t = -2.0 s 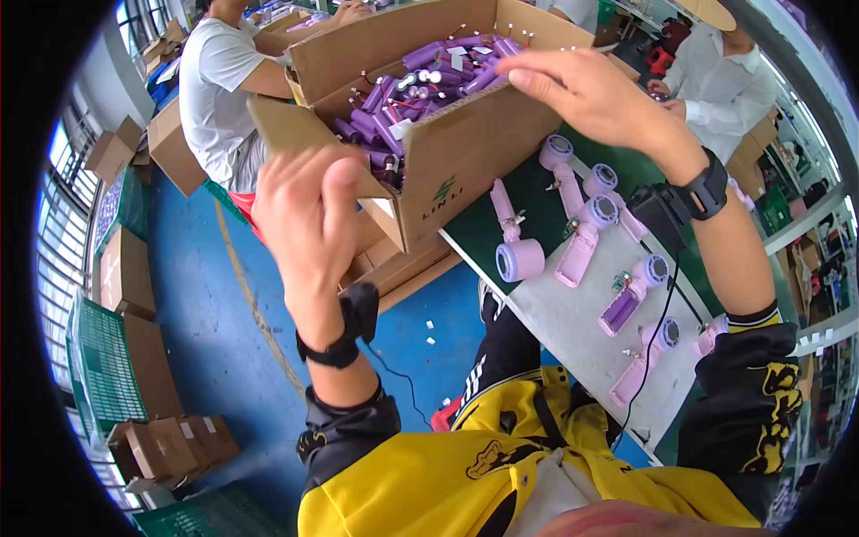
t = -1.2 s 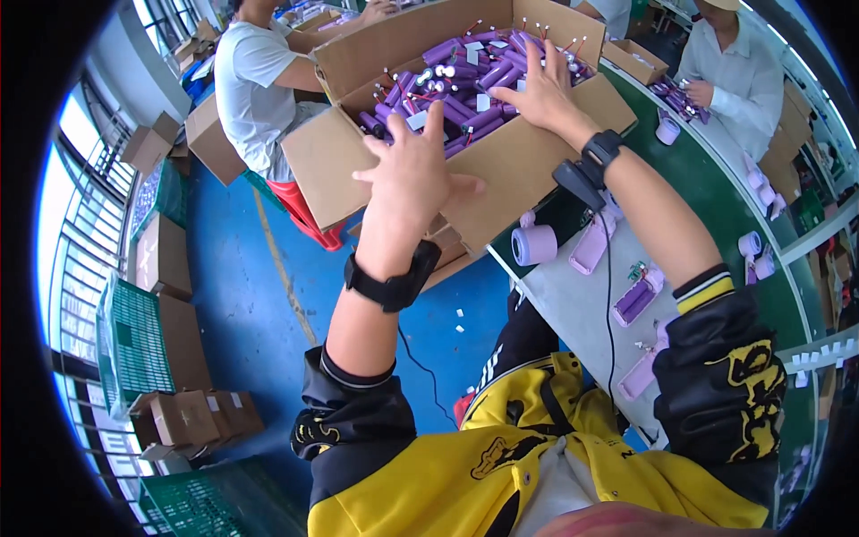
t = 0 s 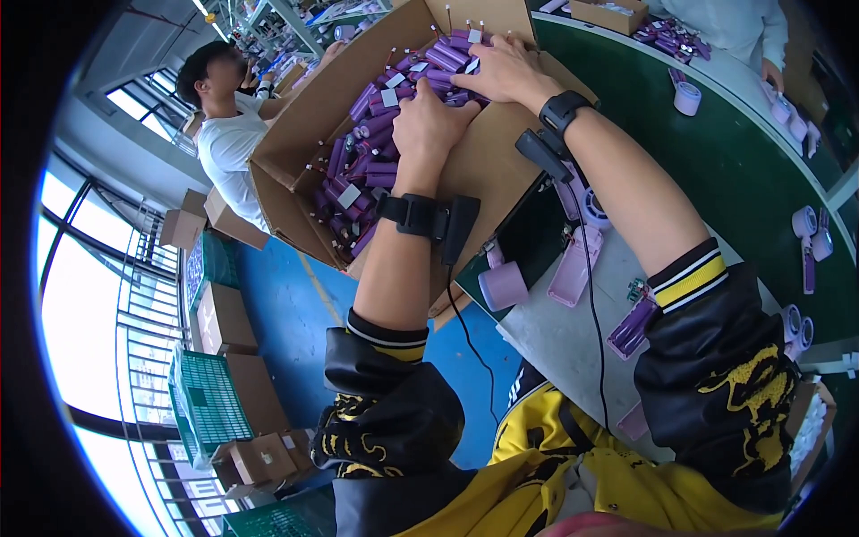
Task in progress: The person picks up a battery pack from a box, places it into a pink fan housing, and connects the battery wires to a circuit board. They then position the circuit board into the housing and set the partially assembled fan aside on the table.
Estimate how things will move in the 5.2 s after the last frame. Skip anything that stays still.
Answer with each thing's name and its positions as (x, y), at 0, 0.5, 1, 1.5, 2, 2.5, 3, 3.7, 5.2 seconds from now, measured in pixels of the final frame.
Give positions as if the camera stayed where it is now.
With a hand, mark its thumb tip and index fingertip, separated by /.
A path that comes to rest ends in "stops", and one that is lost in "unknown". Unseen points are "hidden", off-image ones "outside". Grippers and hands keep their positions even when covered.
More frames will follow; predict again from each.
left hand: (478, 110)/(418, 81) (466, 81)/(436, 81) (470, 130)/(419, 100) (479, 116)/(423, 100) (479, 118)/(430, 101) (464, 94)/(418, 64) (494, 115)/(435, 59) (486, 103)/(428, 63) (492, 64)/(437, 56)
right hand: (450, 80)/(474, 39) (457, 54)/(485, 46) (458, 65)/(483, 41) (460, 71)/(476, 40) (463, 80)/(470, 41) (448, 73)/(461, 29) (450, 65)/(462, 52) (442, 68)/(454, 61) (459, 49)/(457, 54)

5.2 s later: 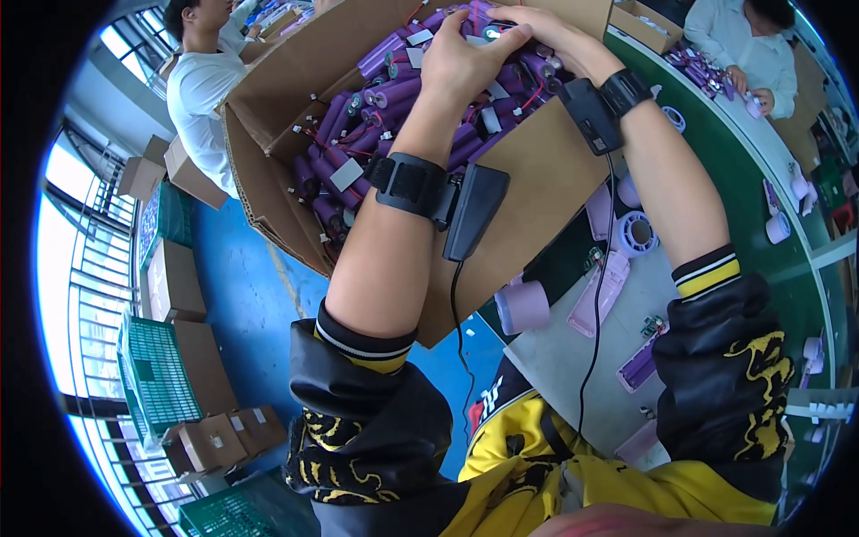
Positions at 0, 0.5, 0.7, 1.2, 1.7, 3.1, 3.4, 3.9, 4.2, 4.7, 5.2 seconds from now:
bunch of purple battery packs: (481, 27) (480, 23) (474, 23) (469, 27) (476, 27) outside (518, 8) (700, 115) (678, 141) (586, 156) (565, 176)
left hand: (528, 38)/(461, 17) (521, 18)/(472, 7) (510, 19)/(461, 12) (496, 16)/(456, 23) outside/(477, 12) outside outside (765, 164)/(707, 92) (736, 180)/(686, 131) (623, 181)/(581, 145) (587, 181)/(561, 163)
right hand: (492, 14)/(484, 20) outside/(480, 9) (497, 9)/(488, 22) (490, 13)/(488, 19) (492, 11)/(482, 19) outside outside (710, 113)/(697, 85) (694, 147)/(676, 140) (598, 150)/(593, 154) (584, 149)/(574, 139)

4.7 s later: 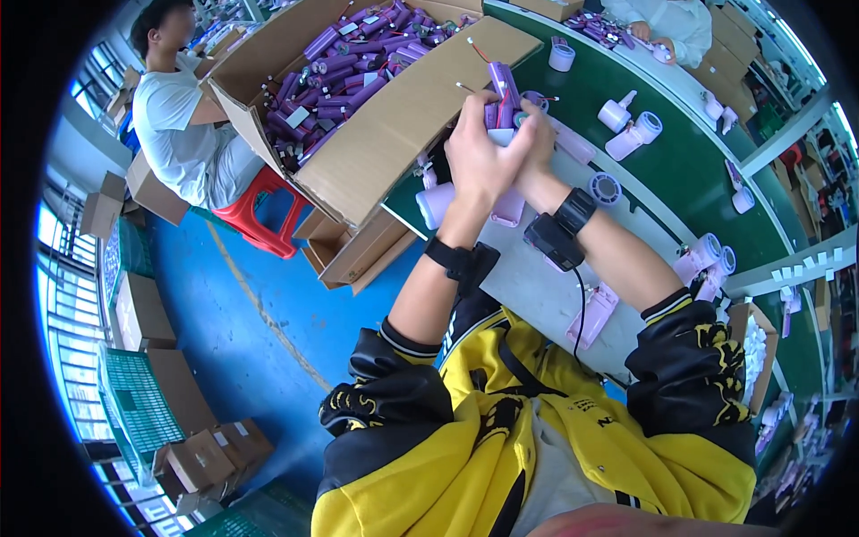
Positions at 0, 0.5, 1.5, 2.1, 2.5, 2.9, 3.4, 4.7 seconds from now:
bunch of purple battery packs: (501, 110) (487, 133) (458, 127) (465, 138) stops
purple two-cell battery pack: hidden (502, 97) (668, 123) (713, 215) (661, 153) (676, 164) (693, 176) (617, 189)
purple two-cell battery pack: hidden hidden (508, 225) (486, 228) (494, 229) (503, 228) (510, 231) hidden
pink handheld fan housing: (616, 111) (616, 111) (616, 111) (616, 111) (616, 111) (673, 150) (672, 154) (608, 172)
open pink fan housing: (634, 136) (634, 136) (634, 136) (634, 136) (634, 136) (634, 136) (690, 197) (616, 158)
left hand: (534, 121)/(495, 100) (506, 132)/(481, 121) (479, 145)/(442, 107) (497, 236)/(494, 201) (498, 240)/(498, 206) (506, 245)/(506, 211) (512, 248)/(513, 217) unknown
right hand: (513, 106)/(511, 112) (502, 109)/(493, 103) (679, 134)/(664, 115) (695, 199)/(690, 205) (639, 133)/(658, 145) (657, 149)/(672, 162) (675, 169)/(673, 178) (604, 208)/(596, 185)

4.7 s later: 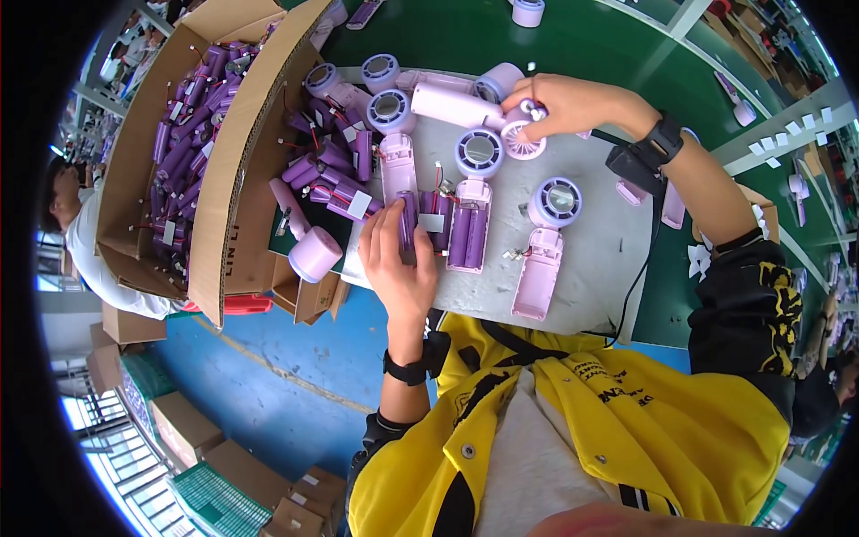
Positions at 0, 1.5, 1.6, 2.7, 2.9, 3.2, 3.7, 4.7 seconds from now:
purple two-cell battery pack: (533, 109) (601, 274) (600, 275) (566, 291) (582, 289) (591, 266) stops
open pink fan housing: (544, 248) (568, 237) (568, 235) (552, 241) (557, 247) (562, 242) (565, 259) (562, 250)
small green circuit board: (514, 254) (552, 248) (553, 246) (549, 241) (548, 243) (553, 241) (552, 253) (550, 249)
open pink fan housing: (503, 85) (543, 101) stops
right hand: (526, 137)/(508, 114) (579, 269)/(584, 251) (578, 271)/(583, 253) (552, 281)/(550, 268) (566, 289)/(567, 280) (568, 280)/(576, 278) (568, 286)/(579, 281) (561, 276)/(558, 267)

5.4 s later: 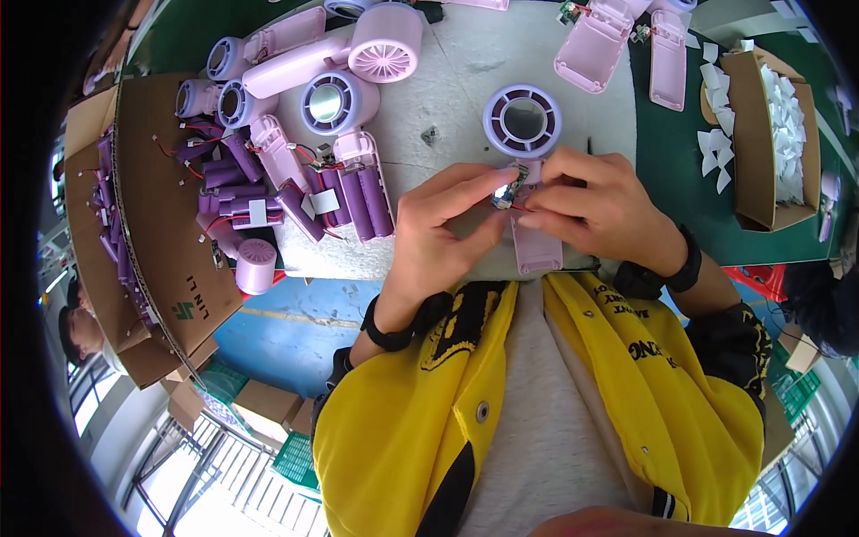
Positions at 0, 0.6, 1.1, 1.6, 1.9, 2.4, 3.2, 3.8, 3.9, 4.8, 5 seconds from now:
purple two-cell battery pack: (570, 195) (570, 206) (568, 211) (564, 204) (569, 227) (574, 218) (584, 204) (580, 207) (580, 206) (581, 201) (587, 204)
small green circuit board: (509, 189) (515, 180) (532, 187) (539, 181) (538, 181) (538, 191) (551, 181) (542, 178) (541, 177) (533, 176) (543, 180)
left hand: (497, 218)/(512, 174) (503, 213)/(508, 167) (501, 208)/(512, 177) (507, 199)/(515, 175) (514, 204)/(522, 165) (512, 206)/(529, 163) (518, 198)/(542, 178) (519, 185)/(538, 167) (516, 186)/(538, 166) (515, 196)/(537, 163) (519, 198)/(543, 166)
right hand: (538, 211)/(535, 200) (534, 202)/(527, 172) (536, 201)/(529, 172) (537, 190)/(531, 161) (554, 192)/(550, 168) (555, 199)/(550, 183) (572, 194)/(576, 170) (603, 207)/(608, 200) (602, 206)/(608, 200) (609, 209)/(608, 198) (618, 204)/(620, 197)

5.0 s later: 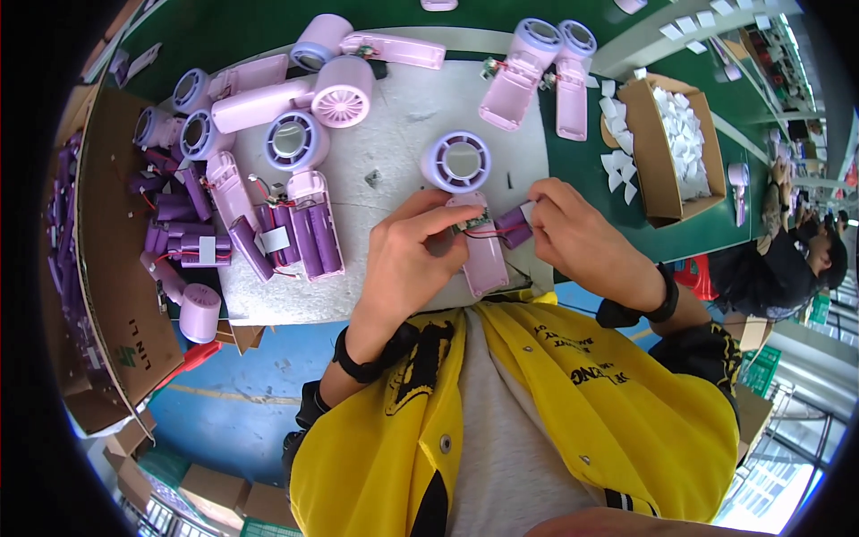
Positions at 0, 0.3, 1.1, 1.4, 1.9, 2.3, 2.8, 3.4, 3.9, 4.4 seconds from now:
purple two-cell battery pack: (518, 224) (514, 232) (514, 232) (514, 232) (514, 232) (514, 237) (516, 269) (500, 274) (482, 265) (484, 258)
open pink fan housing: (470, 212) (480, 217) (494, 217) (482, 215) (467, 205) stops
small green circuit board: (472, 220) (482, 228) (497, 228) (484, 226) (467, 215) (466, 216) (476, 216) (482, 212) (480, 214) (477, 218)
open pink fan housing: hidden outside outside (640, 33) (616, 144) stops
left hand: (452, 240)/(472, 206) (465, 244)/(486, 213) (481, 248)/(502, 219) (469, 241)/(489, 212) (450, 236)/(467, 203) (452, 236)/(468, 201) (463, 235)/(475, 200) (467, 229)/(478, 204) (460, 231)/(477, 201) (455, 235)/(476, 202)
right hand: (543, 233)/(544, 225) (650, 177)/(649, 168) outside (680, 74)/(658, 80) (617, 184)/(628, 166) (527, 251)/(501, 211) (558, 316)/(498, 232) (533, 305)/(497, 244) (507, 292)/(483, 236) (510, 294)/(486, 247)

